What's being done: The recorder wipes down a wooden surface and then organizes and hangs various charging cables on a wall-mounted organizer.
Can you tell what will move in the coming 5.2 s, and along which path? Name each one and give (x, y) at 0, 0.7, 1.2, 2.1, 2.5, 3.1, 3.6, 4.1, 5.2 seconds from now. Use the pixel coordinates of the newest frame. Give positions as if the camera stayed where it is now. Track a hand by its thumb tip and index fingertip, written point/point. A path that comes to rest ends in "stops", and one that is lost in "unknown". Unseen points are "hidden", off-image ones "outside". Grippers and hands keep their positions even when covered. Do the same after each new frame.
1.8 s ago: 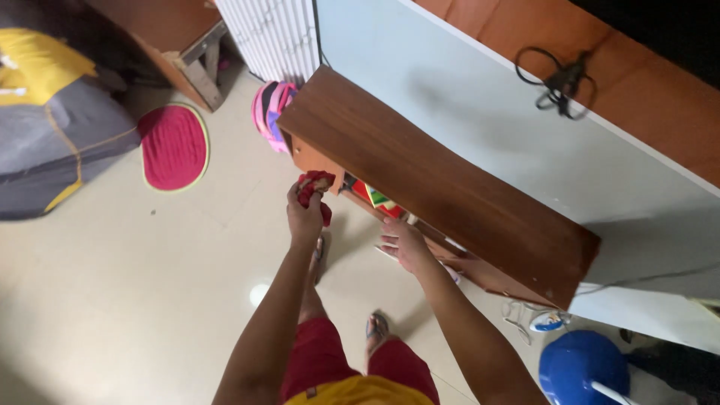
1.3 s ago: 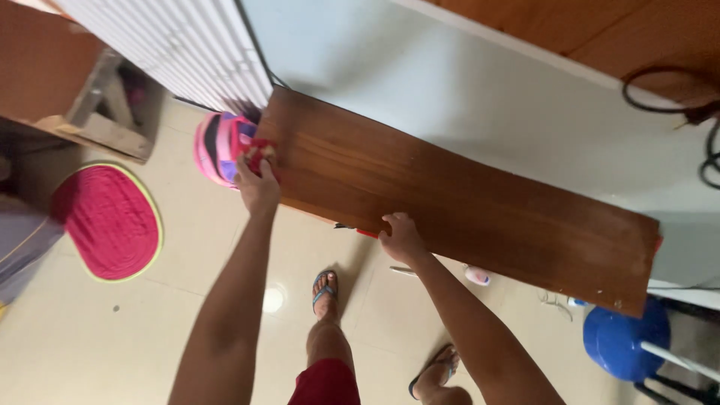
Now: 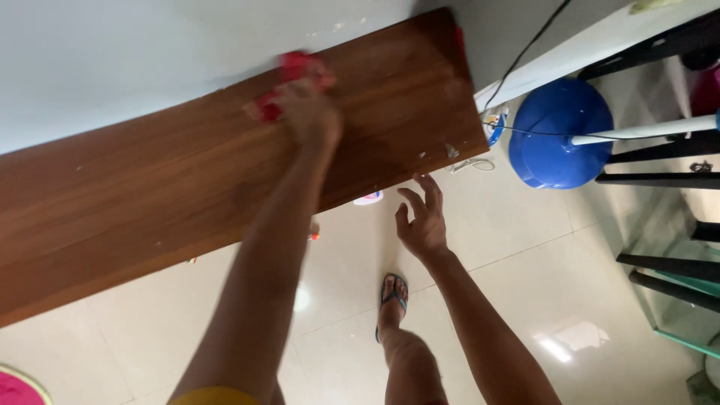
red patterned cloth: (292, 83) (272, 102) (417, 57) (428, 169) (428, 169) (409, 151) (332, 161) (411, 49) (420, 84)
left hand: (315, 97)/(307, 77) (304, 123)/(288, 92) (419, 97)/(431, 69) (395, 245)/(383, 222) (349, 319)/(331, 304) (382, 247)/(368, 241) (357, 252)/(345, 247) (351, 254)/(339, 249) (316, 250)/(308, 243)
right hand: (405, 206)/(401, 190) (434, 174)/(441, 151) (471, 205)/(476, 187) (448, 222)/(442, 187) (439, 217)/(431, 177) (416, 164)/(394, 149) (339, 185)/(316, 159) (390, 63)/(393, 32) (399, 100)/(407, 70)

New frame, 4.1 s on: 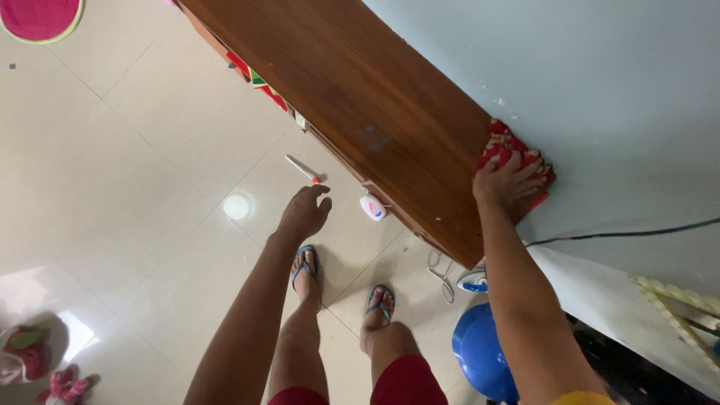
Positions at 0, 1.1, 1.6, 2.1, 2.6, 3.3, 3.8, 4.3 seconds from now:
red patterned cloth: (513, 163) (491, 185) (346, 21) (341, 27) outside outside outside (435, 198)
left hand: (328, 201)/(326, 191) (317, 171)/(319, 162) (244, 85)/(249, 78) (191, 36)/(191, 23) (139, 1)/outside outside (153, 42)/(155, 37) (289, 177)/(289, 168)
right hand: (493, 157)/(517, 146) (468, 180)/(495, 174) (336, 40)/(352, 32) (347, 41)/(363, 37) outside outside (191, 5)/outside (430, 220)/(437, 195)

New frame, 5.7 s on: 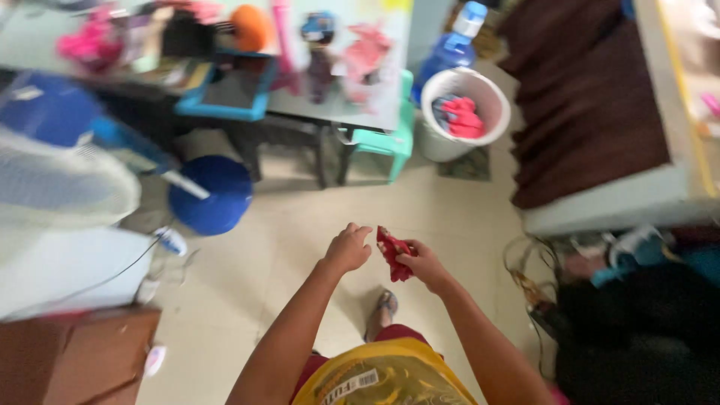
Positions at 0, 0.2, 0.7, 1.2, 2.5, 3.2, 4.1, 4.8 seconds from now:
red patterned cloth: (395, 254) (470, 244) (539, 162) (638, 76) hidden hidden hidden hidden
white charging cable: hidden hidden hidden hidden hidden (395, 9) (395, 9) outside
pink rectangular packet: (367, 51) (367, 51) (367, 51) (367, 51) (367, 51) (360, 44) (353, 33) (359, 38)
left hand: (368, 246)/(370, 228) (442, 233)/(445, 218) (509, 158)/(513, 149) (593, 76)/(596, 71) (507, 2)/outside (370, 83)/(359, 69) (357, 20)/(353, 17) (372, 19)/(366, 10)
right hand: (399, 255)/(399, 244) (475, 241)/(472, 236) (547, 158)/(543, 157) (644, 73)/(645, 76) outside (377, 36)/(369, 42) (367, 34)/(350, 5) (383, 21)/(377, 25)

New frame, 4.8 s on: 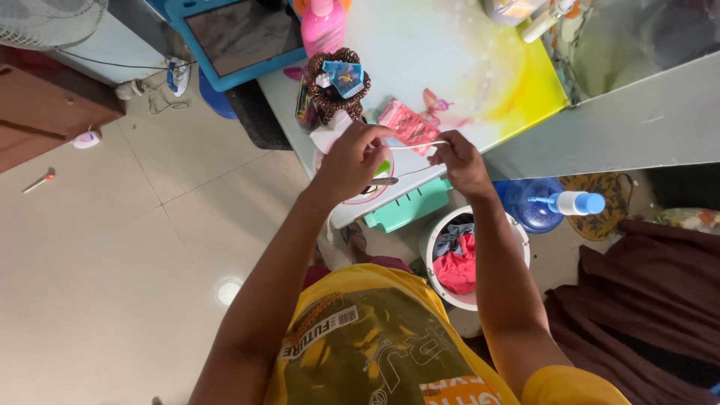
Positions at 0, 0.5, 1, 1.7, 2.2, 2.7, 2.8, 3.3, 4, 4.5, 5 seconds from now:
white charging cable: (412, 146) (379, 177) (400, 192) (138, 284) (166, 267) (151, 248) (147, 272) (189, 259) (177, 218) (166, 232) (175, 184)
left hand: (386, 152)/(391, 136) (342, 186)/(314, 169) (334, 169)/(316, 156) (270, 215)/(208, 168) (177, 237)/(180, 230) (196, 209)/(193, 210) (232, 225)/(238, 214) (222, 217)/(218, 209) (211, 196)/(207, 172) (204, 193)/(195, 174) (217, 218)/(220, 206)
right hand: (438, 147)/(432, 144) (416, 177)/(413, 174) (439, 205)/(426, 205) (301, 170)/(300, 179) (230, 175)/(226, 188) (234, 222)/(221, 236) (245, 187)/(221, 191) (246, 211)/(242, 218) (246, 166)/(228, 163) (224, 170)/(224, 181) (246, 115)/(232, 118)

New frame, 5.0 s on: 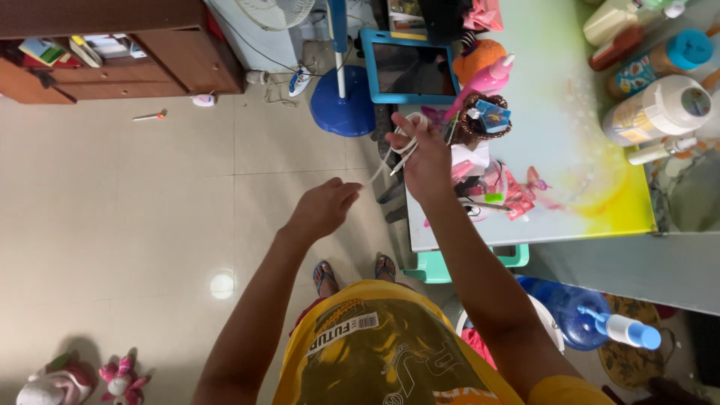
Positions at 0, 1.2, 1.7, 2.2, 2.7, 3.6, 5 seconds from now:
white charging cable: (403, 144) (352, 189) (369, 169) (376, 166) (426, 172) (372, 187) outside
left hand: (355, 194)/(358, 186) (345, 165)/(344, 159) (362, 170)/(364, 151) (365, 164)/(371, 149) (411, 184)/(419, 174) (359, 174)/(359, 166) outside
right hand: (424, 124)/(413, 122) (367, 172)/(357, 188) (386, 153)/(374, 162) (385, 155)/(383, 165) (443, 159)/(435, 160) (381, 175)/(370, 160) outside

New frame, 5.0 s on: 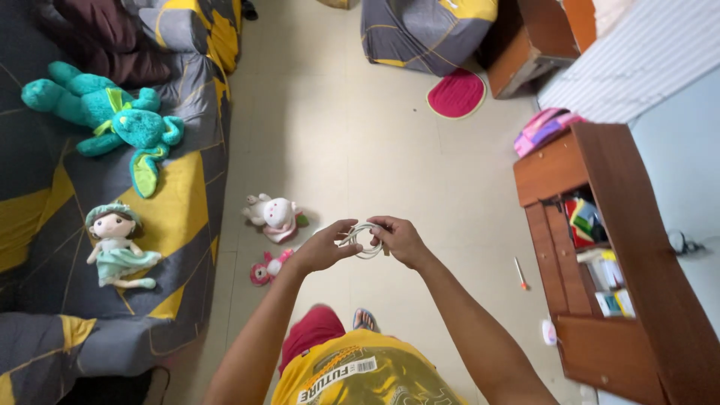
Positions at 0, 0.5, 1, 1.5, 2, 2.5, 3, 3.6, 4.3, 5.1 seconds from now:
white charging cable: (364, 240) (322, 93) outside outside outside outside outside outside outside outside
left hand: (360, 252)/(354, 224) (312, 86)/(313, 83) outside outside outside outside outside outside outside outside
right hand: (374, 230)/(368, 226) (327, 84)/(322, 83) outside outside outside outside outside outside outside outside

